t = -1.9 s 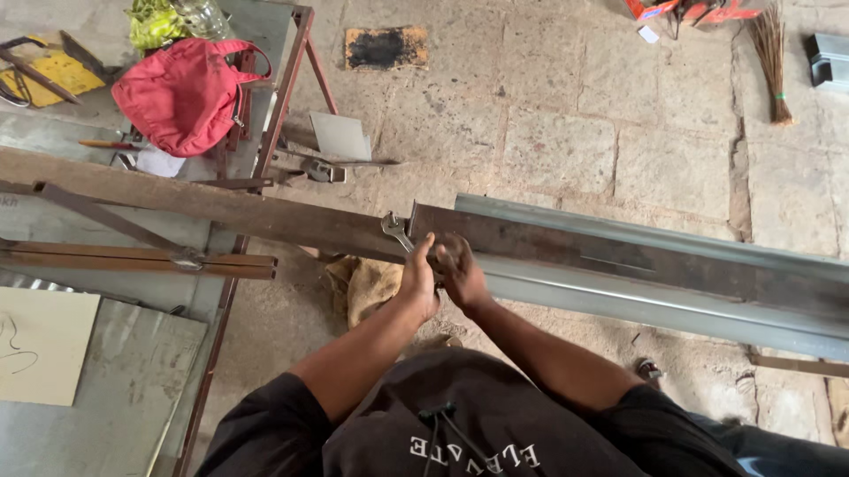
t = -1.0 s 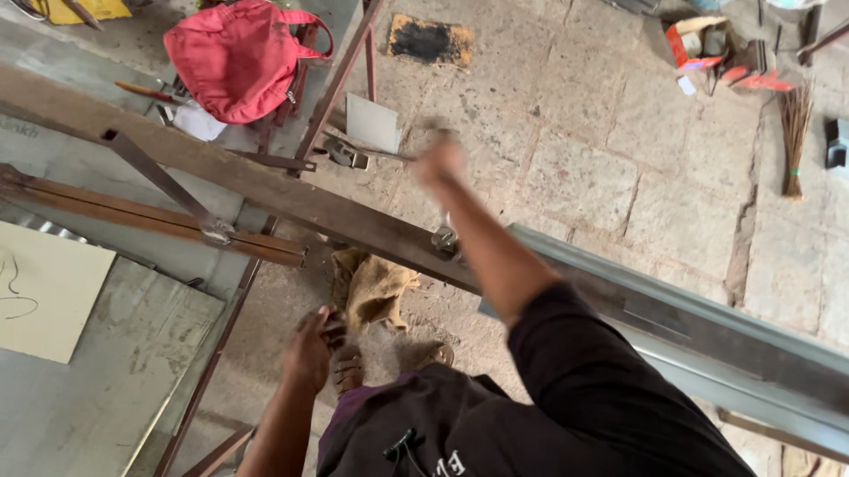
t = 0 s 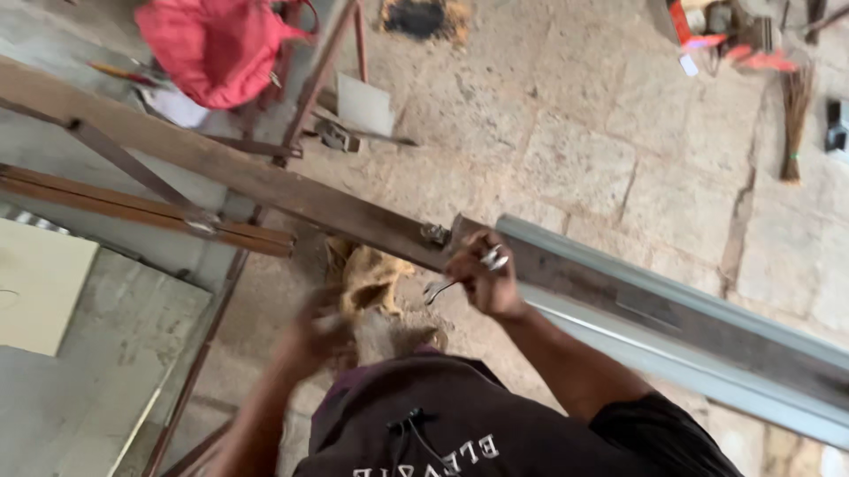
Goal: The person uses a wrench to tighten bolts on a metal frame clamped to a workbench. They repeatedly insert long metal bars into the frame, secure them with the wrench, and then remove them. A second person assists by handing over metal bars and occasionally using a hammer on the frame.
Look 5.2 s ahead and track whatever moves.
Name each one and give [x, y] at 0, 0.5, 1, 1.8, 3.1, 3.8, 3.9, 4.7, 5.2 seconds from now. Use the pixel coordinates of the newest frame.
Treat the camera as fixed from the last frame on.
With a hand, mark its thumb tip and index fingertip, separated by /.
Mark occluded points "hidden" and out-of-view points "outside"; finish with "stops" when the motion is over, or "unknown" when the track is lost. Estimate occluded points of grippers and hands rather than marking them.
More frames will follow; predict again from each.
silver open-ended wrench: [464, 274] [350, 228] [344, 202] [311, 189] stops
steel clamp bolt with nut: [434, 235] [428, 229] [431, 228] [430, 194] [392, 200] [395, 204] [397, 210] [394, 223] [390, 216]
left hand: [351, 323]/[337, 288] [346, 232]/[349, 217] [388, 222]/[395, 190] [439, 186]/[443, 159] [378, 160]/[359, 132] [338, 148]/[352, 155] [360, 164]/[355, 136] [367, 173]/[364, 157] [337, 146]/[339, 152]
right hand: [471, 263]/[467, 257] [416, 230]/[453, 185] [439, 225]/[459, 185] [517, 252]/[535, 236] [605, 298]/[609, 290] [618, 302]/[622, 293] [619, 303]/[623, 293] [627, 306]/[633, 296] [632, 307]/[636, 298]

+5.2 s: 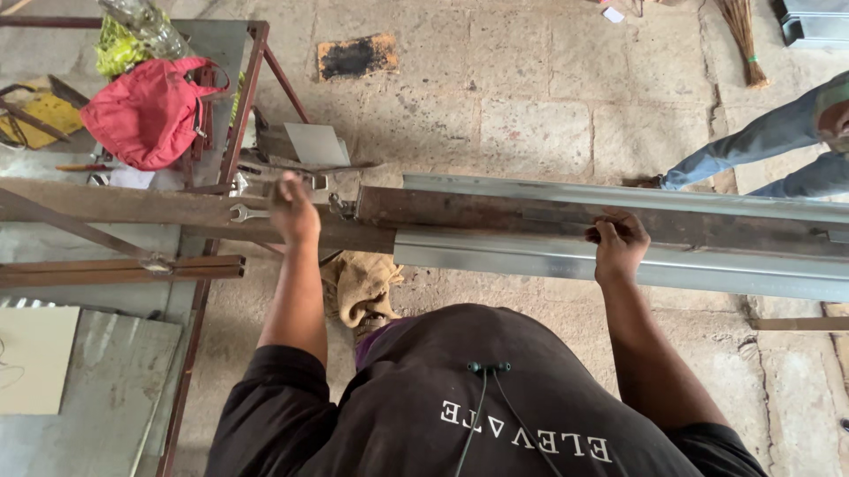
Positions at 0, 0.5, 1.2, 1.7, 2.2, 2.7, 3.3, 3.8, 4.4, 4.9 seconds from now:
dark steel clamping beam: [663, 227] [663, 227] [663, 227] [619, 231] [563, 217] [580, 200] [577, 212] [574, 214] [558, 213] [557, 214]
steel clamp bolt with nut: [344, 208] [337, 209] [336, 206] [340, 170] stops
left hand: [289, 172]/[298, 182] [269, 184]/[290, 192] [297, 188]/[307, 198] [432, 211]/[434, 220] [447, 190]/[453, 209] [437, 173]/[452, 189] [447, 186]/[463, 199] stops
right hand: [603, 223]/[604, 213] [611, 219]/[612, 211] [621, 222]/[628, 212] [700, 255]/[715, 252] [717, 233]/[702, 237] [776, 205]/[748, 204] [785, 212]/[754, 215] [788, 213]/[760, 215] [777, 213]/[752, 222] [771, 211]/[747, 215]

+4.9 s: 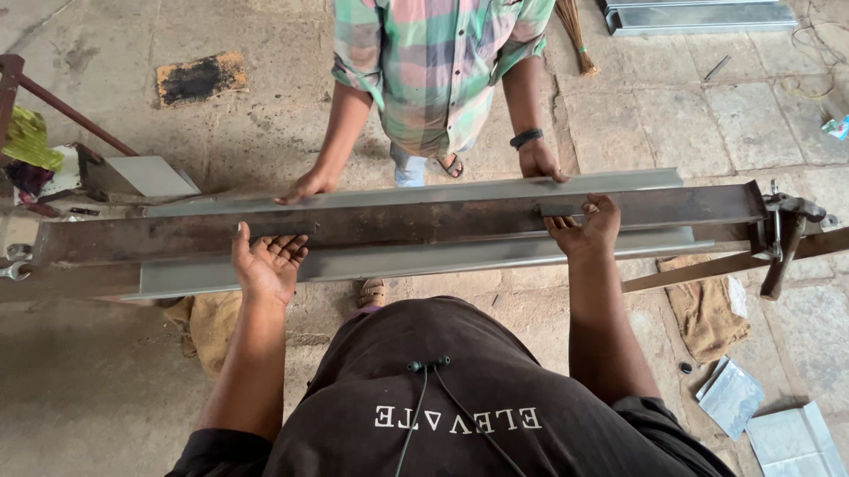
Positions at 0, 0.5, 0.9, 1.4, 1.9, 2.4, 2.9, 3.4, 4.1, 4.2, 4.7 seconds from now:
dark steel clamping beam: [418, 223] [417, 236] [397, 256] [290, 232] stops
left hand: [238, 226]/[282, 233] [248, 238]/[287, 247] [284, 282]/[291, 278] [243, 372]/[233, 363] outside [38, 469]/[43, 465] outside outside outside outside outside
right hand: [590, 196]/[581, 201] [575, 211]/[565, 213] [570, 228]/[566, 229] [512, 269]/[530, 257] [486, 233]/[495, 215] [239, 274]/[218, 259] [2, 375]/outside outside outside outside outside

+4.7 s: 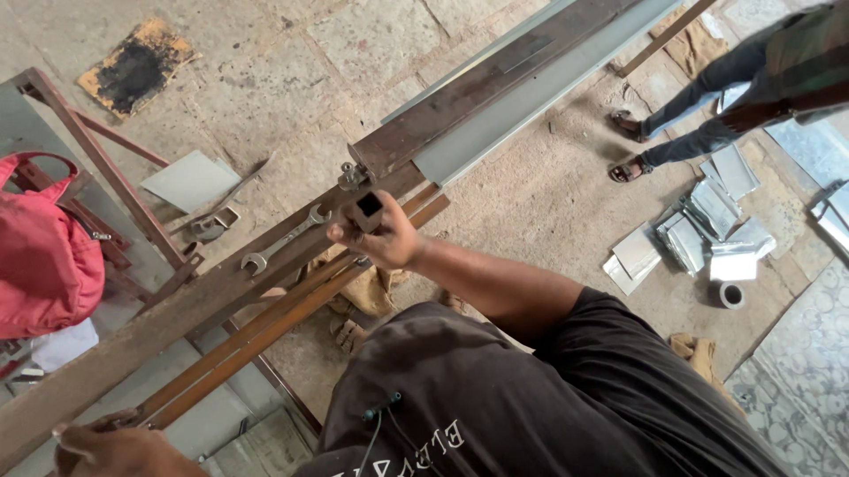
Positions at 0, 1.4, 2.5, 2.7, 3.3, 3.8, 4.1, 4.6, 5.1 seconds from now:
rusty bending bar with square-tube handles: [133, 420] [140, 353] [488, 169] [495, 158] [625, 71] [646, 50] [641, 54] [620, 45] [581, 41]
left hand: [63, 431]/[85, 422] [114, 363]/[144, 375] [287, 352]/[260, 360] [279, 336]/[228, 339] [479, 214]/[457, 174] [425, 277]/[420, 271] [353, 271]/[349, 273] [267, 205]/[245, 196] [261, 189]/[246, 175]
right hand: [332, 235]/[366, 239] [401, 205]/[415, 213] outside outside [575, 153]/[562, 80] [516, 109]/[521, 125] [522, 91]/[522, 113] [524, 72]/[524, 92] [527, 75]/[522, 94]

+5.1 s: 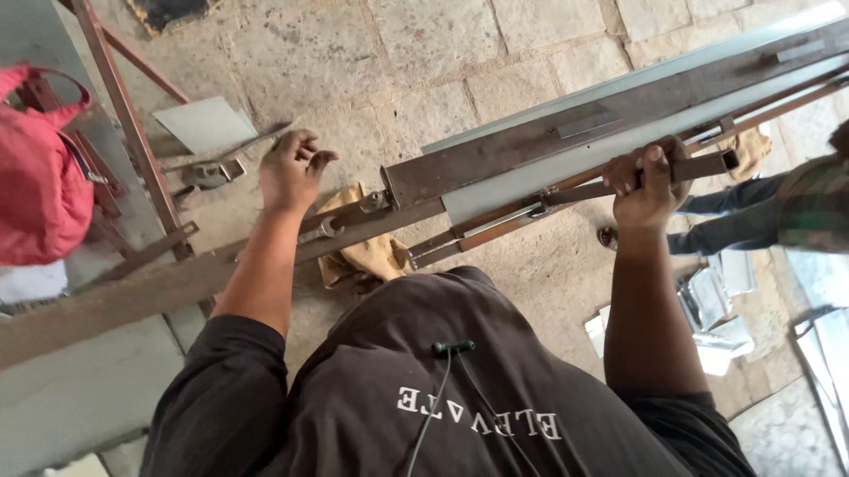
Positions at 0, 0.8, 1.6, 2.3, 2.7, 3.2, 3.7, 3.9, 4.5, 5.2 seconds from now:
rusty bending bar with square-tube handles: [723, 130] [721, 133] [728, 134] [718, 116] [722, 124] [710, 117] [707, 115] [714, 110] [718, 118] [712, 115]
left hand: [353, 178]/[341, 161] [352, 178]/[342, 159] [365, 180]/[362, 166] [381, 190]/[373, 161] [380, 193]/[371, 157] [375, 181]/[364, 150] [368, 175]/[358, 144] [375, 184]/[371, 155] [376, 178]/[365, 148] [376, 182]/[372, 153]
right hand: [658, 148]/[645, 163] [547, 220]/[538, 216] [639, 259]/[623, 245] [712, 158]/[683, 172] [707, 149]/[689, 168] [692, 147]/[679, 166] [682, 145]/[673, 160] [667, 136]/[667, 151] [667, 130]/[668, 147] [663, 132]/[661, 147]

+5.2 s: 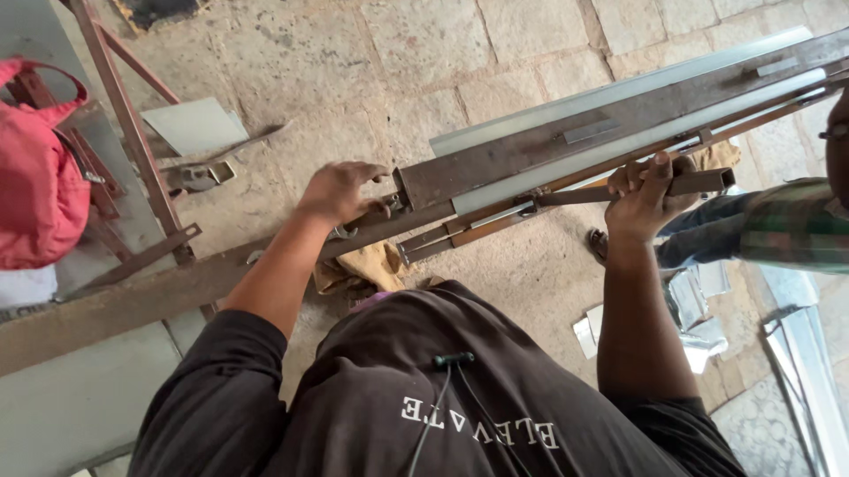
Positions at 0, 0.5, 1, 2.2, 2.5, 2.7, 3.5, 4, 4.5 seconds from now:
silver open-ended wrench: [330, 235] [330, 235] [299, 257] [363, 226] [411, 242] [472, 277] [362, 216] [440, 289] [453, 206]
folded galvanized metal sheet: [666, 130] [666, 130] [666, 130] [637, 89] [670, 112] stops
rusty bending bar with square-tube handles: [702, 139] [707, 140] [692, 137] [693, 132] [702, 146] [707, 141] [711, 147] [718, 152] [728, 135]
steel clamp bolt with nut: [390, 204] [394, 215] [394, 215] [394, 215] [394, 215] [394, 215] [394, 215] [393, 222] [391, 213]
left hand: [380, 193]/[376, 164] [357, 161]/[340, 151] [355, 223]/[342, 211] [316, 254]/[311, 245] [348, 253]/[344, 251] [390, 266]/[385, 259] [285, 179]/[280, 177] [355, 264]/[351, 264] [377, 170]/[370, 159]
right hand: [664, 155]/[660, 170] [664, 155]/[666, 171] [615, 162]/[617, 174] [532, 197]/[542, 180] [529, 195]/[548, 177] [528, 191]/[543, 171] [531, 188]/[546, 168] [533, 193]/[550, 176] [538, 192]/[556, 174]

